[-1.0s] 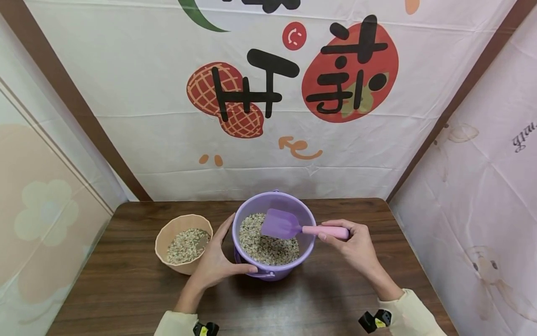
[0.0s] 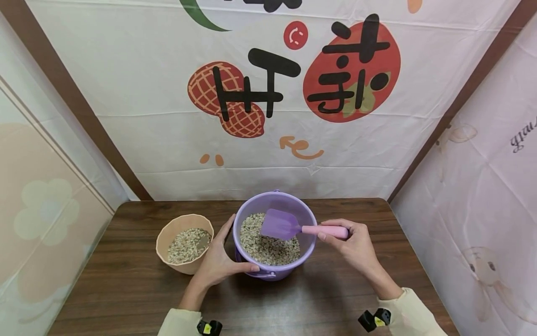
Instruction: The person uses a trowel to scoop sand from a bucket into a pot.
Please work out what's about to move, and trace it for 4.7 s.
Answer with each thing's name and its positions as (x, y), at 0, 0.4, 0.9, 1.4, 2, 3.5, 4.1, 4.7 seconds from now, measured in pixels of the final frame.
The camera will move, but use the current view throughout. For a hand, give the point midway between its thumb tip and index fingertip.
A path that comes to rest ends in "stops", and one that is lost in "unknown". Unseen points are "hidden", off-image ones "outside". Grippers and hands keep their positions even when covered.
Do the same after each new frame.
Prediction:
purple trowel with pink handle: (299, 229) (302, 227) (296, 223) (288, 220) (283, 218) (278, 228) (282, 226) (294, 218)
right hand: (309, 229) (307, 227) (299, 221) (290, 217) (285, 213) (280, 221) (289, 220) (306, 218)

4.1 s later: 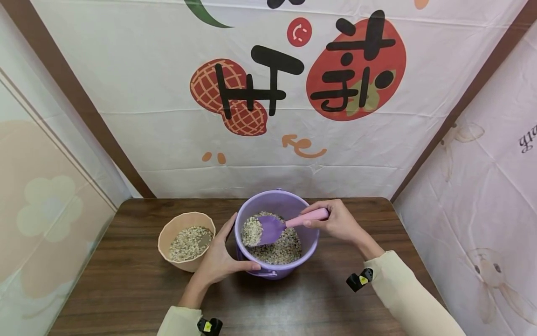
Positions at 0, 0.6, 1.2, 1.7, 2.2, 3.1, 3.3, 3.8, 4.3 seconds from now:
purple trowel with pink handle: (284, 225) (296, 218) (303, 220) stops
right hand: (291, 220) (308, 217) (315, 220) stops

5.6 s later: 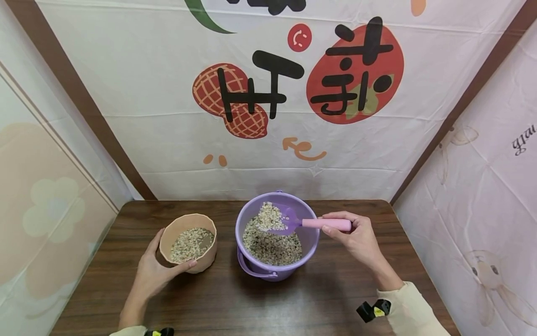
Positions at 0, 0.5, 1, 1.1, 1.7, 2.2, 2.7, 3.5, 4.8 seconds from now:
purple trowel with pink handle: (300, 222) (275, 218) (247, 216) (243, 216) (230, 212) (225, 214) (224, 214) (228, 216) (231, 218)
right hand: (311, 223) (288, 218) (256, 213) (251, 212) (235, 207) (228, 208) (227, 208) (228, 210) (229, 213)

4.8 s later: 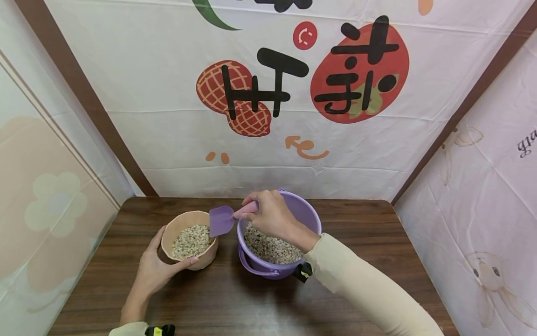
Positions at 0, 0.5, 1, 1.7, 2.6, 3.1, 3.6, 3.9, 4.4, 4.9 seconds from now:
purple trowel with pink handle: (233, 216) (235, 212) (251, 208) (289, 210) (308, 224) stops
right hand: (231, 211) (236, 208) (259, 206) (299, 210) (318, 225) stops

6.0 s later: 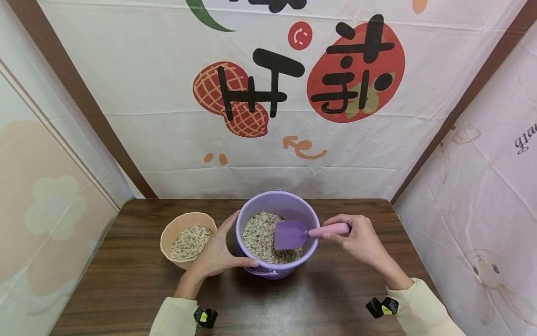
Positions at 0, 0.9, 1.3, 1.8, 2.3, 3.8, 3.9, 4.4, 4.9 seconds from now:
purple trowel with pink handle: (308, 233) (300, 236) (296, 238) (293, 243) (288, 242) (278, 229) (278, 229) (278, 232) (282, 233)
right hand: (312, 231) (296, 233) (296, 234) (292, 239) (288, 236) (278, 227) (279, 227) (279, 230) (287, 229)

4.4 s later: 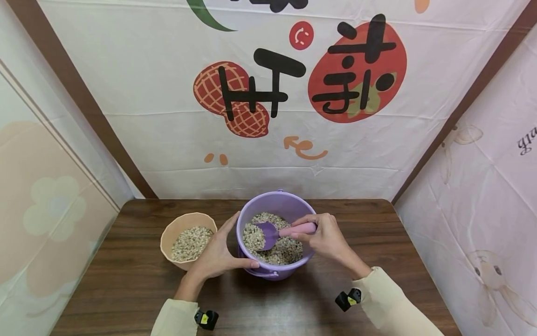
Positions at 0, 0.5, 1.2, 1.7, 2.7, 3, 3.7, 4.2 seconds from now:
purple trowel with pink handle: (279, 233) (283, 233) (294, 224) (300, 221) stops
right hand: (280, 231) (288, 230) (304, 223) (311, 221) stops

